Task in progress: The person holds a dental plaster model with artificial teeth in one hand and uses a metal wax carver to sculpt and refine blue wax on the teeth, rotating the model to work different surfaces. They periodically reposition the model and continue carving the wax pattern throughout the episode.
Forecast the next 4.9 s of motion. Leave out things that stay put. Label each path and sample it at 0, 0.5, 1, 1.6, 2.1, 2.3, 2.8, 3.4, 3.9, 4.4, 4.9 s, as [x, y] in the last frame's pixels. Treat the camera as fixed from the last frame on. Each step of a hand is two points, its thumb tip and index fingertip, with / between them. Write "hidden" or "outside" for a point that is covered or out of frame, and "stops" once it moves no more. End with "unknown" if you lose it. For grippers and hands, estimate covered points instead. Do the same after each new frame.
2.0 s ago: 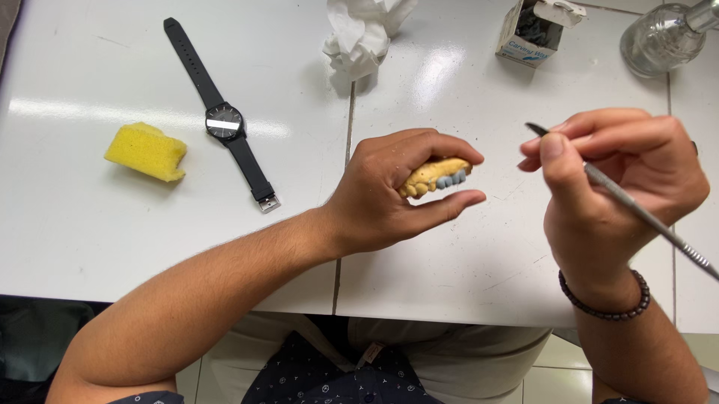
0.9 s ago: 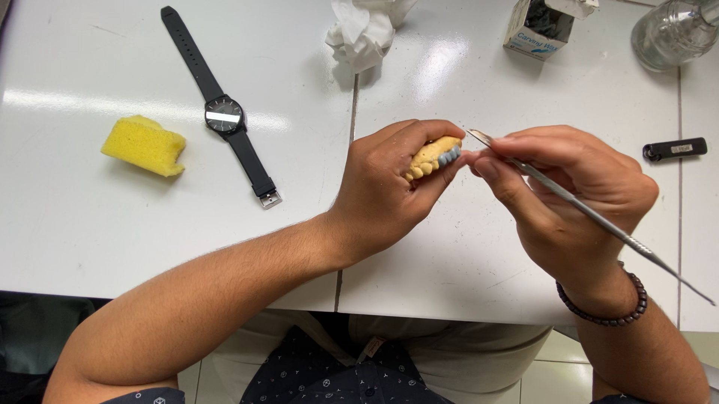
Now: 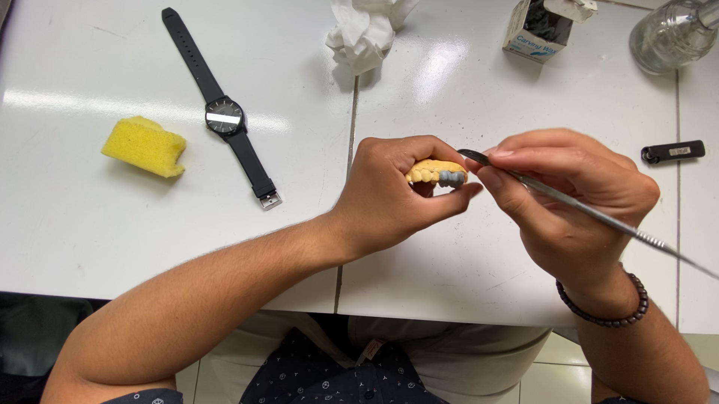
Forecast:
metal wax carver: [589, 210] [578, 245] [569, 254] [552, 262] [548, 262] [555, 260] [543, 280] [554, 281] [559, 285] [561, 281] [564, 281]
left hand: [475, 196]/[467, 175] [468, 187]/[457, 165] [477, 186]/[461, 153] [481, 191]/[461, 163] [479, 191]/[458, 164] [479, 193]/[459, 166] [478, 196]/[467, 160] [484, 209]/[469, 182] [473, 221]/[457, 198] stops
right hand: [489, 167]/[503, 153] [478, 181]/[501, 198] [471, 187]/[496, 187] [463, 193]/[489, 199] [462, 195]/[487, 197] [464, 192]/[487, 195] [464, 201]/[495, 206] [471, 200]/[502, 210] [461, 206]/[499, 213] stops

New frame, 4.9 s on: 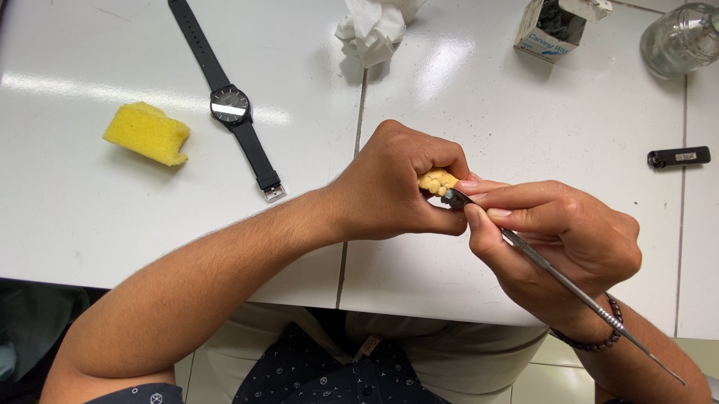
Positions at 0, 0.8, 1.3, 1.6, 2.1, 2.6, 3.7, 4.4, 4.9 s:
yellow dental plaster model with blue wax teeth: [439, 183] [440, 183] [437, 181] [436, 183] [437, 189] [438, 191] [438, 161] [438, 163] [444, 170]
metal wax carver: [565, 283] [564, 282] [556, 282] [545, 291] [530, 297] [532, 299] [611, 210] [596, 194] [614, 206]
left hand: [474, 219]/[459, 196] [479, 217]/[460, 193] [479, 221]/[462, 192] [480, 221]/[464, 190] [480, 213]/[470, 187] [481, 214]/[470, 188] [468, 192]/[443, 170] [465, 186]/[443, 171] [475, 200]/[457, 176]
right hand: [469, 203]/[499, 213] [470, 202]/[501, 216] [463, 207]/[494, 218] [460, 208]/[495, 218] [454, 218]/[490, 233] [455, 217]/[494, 232] [520, 153]/[539, 131] [498, 178]/[502, 174] [520, 168]/[525, 162]

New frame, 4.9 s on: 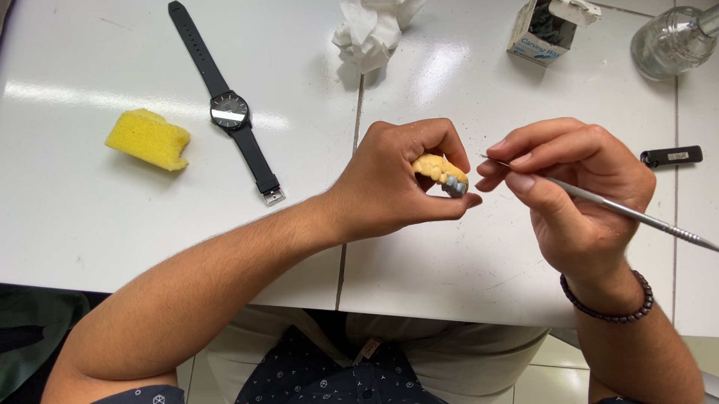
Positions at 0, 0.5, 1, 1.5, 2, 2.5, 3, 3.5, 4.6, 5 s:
yellow dental plaster model with blue wax teeth: [442, 173] [434, 162] [431, 167] [429, 167] [431, 169] [448, 167] [443, 152] [444, 154] [445, 173] [445, 175]
metal wax carver: [609, 205] [583, 211] [577, 214] [575, 213] [574, 223] [651, 201] [620, 208] [617, 209] [566, 261] [572, 264]
left hand: [473, 202]/[454, 178] [467, 183]/[441, 168] [460, 183]/[438, 167] [465, 185]/[437, 167] [466, 188]/[438, 167] [490, 202]/[473, 167] [483, 171]/[484, 145] [480, 175]/[488, 155] [462, 178]/[471, 136] [464, 178]/[476, 136]
right hand: [516, 169]/[521, 163] [477, 177]/[499, 178] [469, 174]/[493, 187] [469, 174]/[490, 185] [473, 174]/[494, 188] [587, 144]/[553, 127] [537, 145]/[532, 144] [526, 151]/[549, 141] [470, 182]/[493, 191] [473, 184]/[497, 197]

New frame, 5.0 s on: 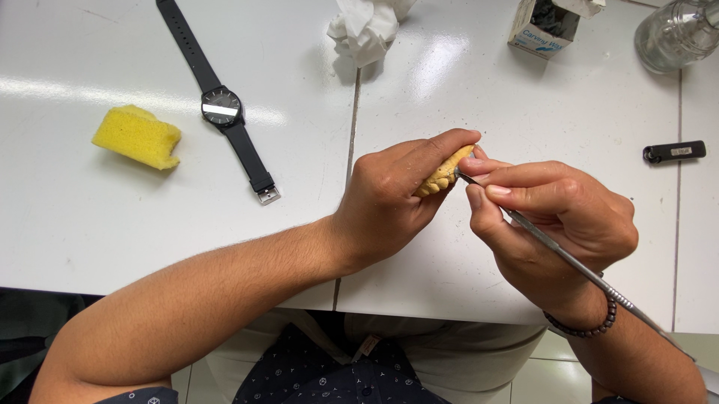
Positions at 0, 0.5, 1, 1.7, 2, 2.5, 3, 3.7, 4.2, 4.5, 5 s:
yellow dental plaster model with blue wax teeth: [444, 172] [445, 173] [449, 175] [449, 178] [450, 180] [451, 181] [449, 181] [451, 185] [455, 176] [454, 165] [451, 168]
metal wax carver: [573, 263] [572, 268] [571, 273] [570, 275] [568, 275] [568, 278] [572, 283] [562, 290] [629, 265] [681, 235] [638, 220]
left hand: [464, 174]/[476, 131] [465, 174]/[476, 132] [466, 178]/[480, 133] [464, 183]/[482, 136] [467, 182]/[482, 137] [467, 183]/[483, 138] [467, 185]/[484, 140] [469, 190]/[484, 142] [486, 198]/[498, 160] [488, 190]/[505, 161] [487, 185]/[494, 149]
right hand: [473, 181]/[497, 194] [472, 184]/[496, 197] [472, 186]/[498, 197] [473, 189]/[500, 203] [475, 187]/[502, 201] [473, 192]/[501, 201] [470, 193]/[500, 208] [470, 204]/[497, 211] [558, 187]/[587, 192] [632, 161]/[603, 150] [574, 149]/[565, 145]

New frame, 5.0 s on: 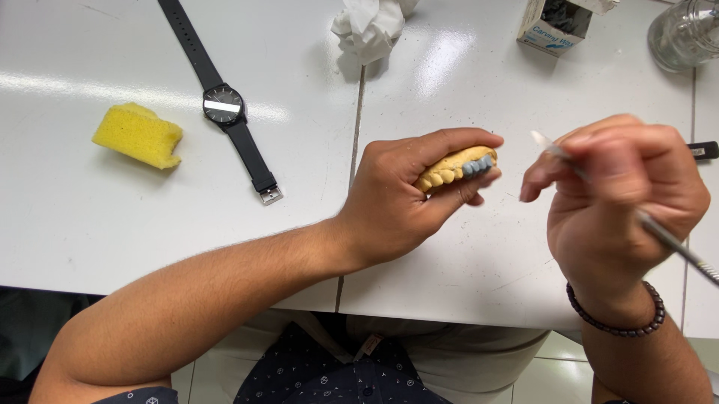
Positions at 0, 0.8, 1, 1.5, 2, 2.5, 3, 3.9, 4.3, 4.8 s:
yellow dental plaster model with blue wax teeth: [456, 168] [458, 187] [456, 188] [452, 187] [452, 185] [452, 186] [449, 184] [452, 179] [454, 171] [454, 169]
metal wax carver: [649, 223] [594, 287] [593, 284] [582, 286] [581, 285] [577, 285] [588, 292] [664, 239] [661, 169] [616, 182]
left hand: [493, 186]/[500, 149] [472, 186]/[487, 137] [469, 185]/[483, 142] [467, 183]/[484, 139] [467, 183]/[484, 137] [468, 184]/[481, 139] [475, 193]/[483, 144] [493, 207]/[498, 179] [493, 203]/[494, 175] [493, 201]/[489, 182]
right hand: [584, 150]/[574, 146] [490, 194]/[520, 207] [488, 191]/[521, 207] [482, 191]/[513, 213] [481, 191]/[508, 210] [483, 192]/[509, 209] [481, 199]/[510, 216] [613, 168]/[616, 164] [628, 124]/[585, 135] [535, 134]/[538, 126]

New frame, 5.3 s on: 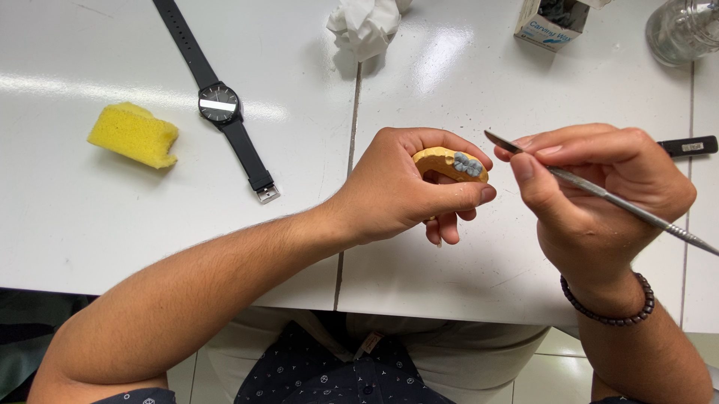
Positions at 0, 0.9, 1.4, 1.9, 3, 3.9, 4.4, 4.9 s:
metal wax carver: [607, 196] [560, 253] [553, 253] [546, 254] [566, 274] [552, 269] [549, 267] [662, 197]
left hand: [487, 194]/[487, 173] [464, 171]/[473, 124] [468, 172]/[476, 131] [465, 172]/[473, 136] [469, 178]/[477, 132] [476, 181]/[477, 136] [470, 173]/[484, 136] [485, 194]/[491, 177]
right hand: [524, 149]/[548, 147] [474, 176]/[505, 187] [474, 182]/[505, 188] [465, 185]/[495, 188] [477, 197]/[513, 203] [469, 198]/[504, 202] [473, 195]/[503, 199] [614, 137]/[610, 110]

